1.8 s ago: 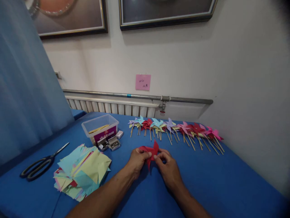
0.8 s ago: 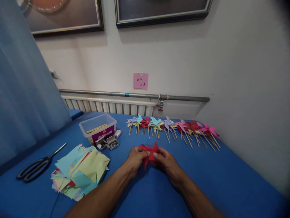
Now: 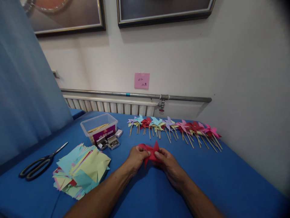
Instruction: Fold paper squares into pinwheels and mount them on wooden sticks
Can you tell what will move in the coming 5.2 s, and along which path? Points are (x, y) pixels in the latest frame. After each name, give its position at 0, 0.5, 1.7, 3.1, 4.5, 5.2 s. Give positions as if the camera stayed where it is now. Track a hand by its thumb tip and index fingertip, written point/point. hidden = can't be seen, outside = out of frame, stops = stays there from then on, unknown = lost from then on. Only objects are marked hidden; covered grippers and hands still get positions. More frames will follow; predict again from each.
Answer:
left hand: (152, 153)/(151, 154) (155, 157)/(154, 157) (114, 143)/(115, 142) (114, 143)/(113, 143) (151, 154)/(152, 153) (154, 153)/(152, 155)

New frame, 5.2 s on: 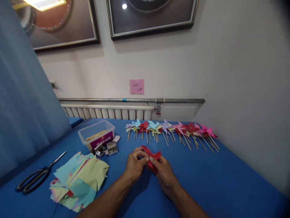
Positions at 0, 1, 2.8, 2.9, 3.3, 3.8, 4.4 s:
left hand: (150, 157)/(148, 160) (149, 159)/(147, 159) (147, 153)/(143, 154) (147, 153)/(144, 157) (151, 160)/(145, 160) (151, 160)/(147, 161) (145, 152)/(142, 156)

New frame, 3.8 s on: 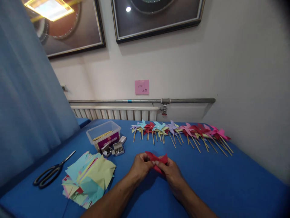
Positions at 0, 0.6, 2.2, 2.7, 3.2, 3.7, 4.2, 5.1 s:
red paper pinwheel: (156, 162) (160, 159) (160, 158) (163, 157) (159, 157) stops
metal thumbtack: (154, 162) (159, 158) (159, 158) (162, 156) (159, 157) stops
wooden stick: hidden hidden hidden (146, 152) (152, 161) hidden hidden hidden
left hand: (158, 162)/(153, 163) (151, 153)/(148, 157) unknown
right hand: (154, 160)/(157, 160) (157, 156)/(159, 156) (158, 156)/(159, 155) (162, 153)/(163, 154) (158, 156)/(159, 156) stops

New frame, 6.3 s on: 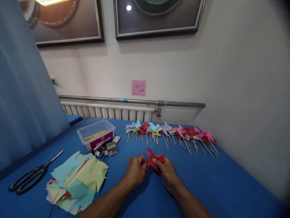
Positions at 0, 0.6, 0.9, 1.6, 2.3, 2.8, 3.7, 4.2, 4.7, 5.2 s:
red paper pinwheel: (154, 160) (154, 160) (154, 159) (154, 159) (153, 160) (153, 159) (153, 159) (153, 160) (153, 160) (144, 149)
metal thumbtack: (153, 159) (153, 160) (153, 159) (153, 159) (152, 159) (153, 159) (153, 159) (153, 159) (152, 159) (144, 148)
left hand: (145, 164)/(147, 167) (145, 164)/(147, 168) (145, 164)/(147, 167) (144, 163)/(147, 166) (144, 164)/(147, 166) (145, 164)/(147, 167) (146, 165)/(147, 167) (146, 165)/(147, 167) (149, 164)/(147, 167) (146, 158)/(141, 161)
right hand: (152, 158)/(153, 158) (152, 158)/(154, 158) (152, 157)/(153, 157) (152, 158)/(153, 158) (151, 158)/(153, 158) (151, 157)/(152, 158) (152, 157)/(153, 158) (152, 157)/(153, 158) (152, 157)/(153, 158) (156, 153)/(156, 155)

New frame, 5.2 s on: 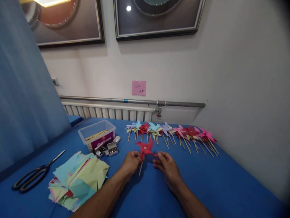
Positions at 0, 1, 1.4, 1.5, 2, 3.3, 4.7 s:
red paper pinwheel: (145, 148) (161, 146) (161, 146) (159, 146) (135, 126) (132, 127) (130, 127)
metal thumbtack: (145, 148) (160, 145) (160, 145) (158, 145) (135, 126) hidden hidden
wooden stick: (141, 167) (153, 160) (152, 160) (151, 159) (132, 135) (131, 133) (129, 136)
left hand: (146, 158)/(141, 160) (148, 163)/(149, 166) (146, 164)/(149, 167) (146, 163)/(148, 166) (130, 138)/(131, 139) (130, 134)/(130, 135) (86, 177)/(94, 174)
right hand: (156, 152)/(156, 154) (152, 156)/(153, 163) (151, 156)/(152, 162) (151, 157)/(151, 161) (150, 159)/(148, 162) (149, 159)/(147, 163) (147, 158)/(148, 165)

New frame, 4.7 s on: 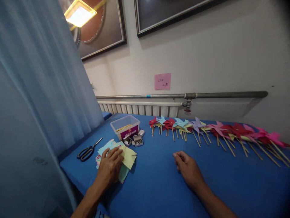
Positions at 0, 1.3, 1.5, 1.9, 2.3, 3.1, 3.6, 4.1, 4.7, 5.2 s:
pale yellow paper square: (128, 156) (175, 152) (176, 154) (178, 155) (181, 156) (177, 156) (176, 156) (175, 157) (175, 158) (175, 160)
left hand: (120, 159)/(125, 158) (171, 147)/(167, 148) (171, 148)/(167, 148) (170, 149)/(170, 151) (171, 153)/(176, 155) (175, 153)/(170, 154) (175, 152)/(169, 154) (174, 154)/(168, 155) (172, 156)/(169, 156) (173, 157)/(170, 156)
right hand: (173, 153)/(175, 160) (178, 147)/(173, 147) (178, 148)/(172, 147) (174, 150)/(173, 151) (180, 147)/(175, 152) (174, 153)/(173, 155) (175, 152)/(172, 150) (174, 153)/(171, 151) (182, 148)/(177, 151) (175, 153)/(177, 151)

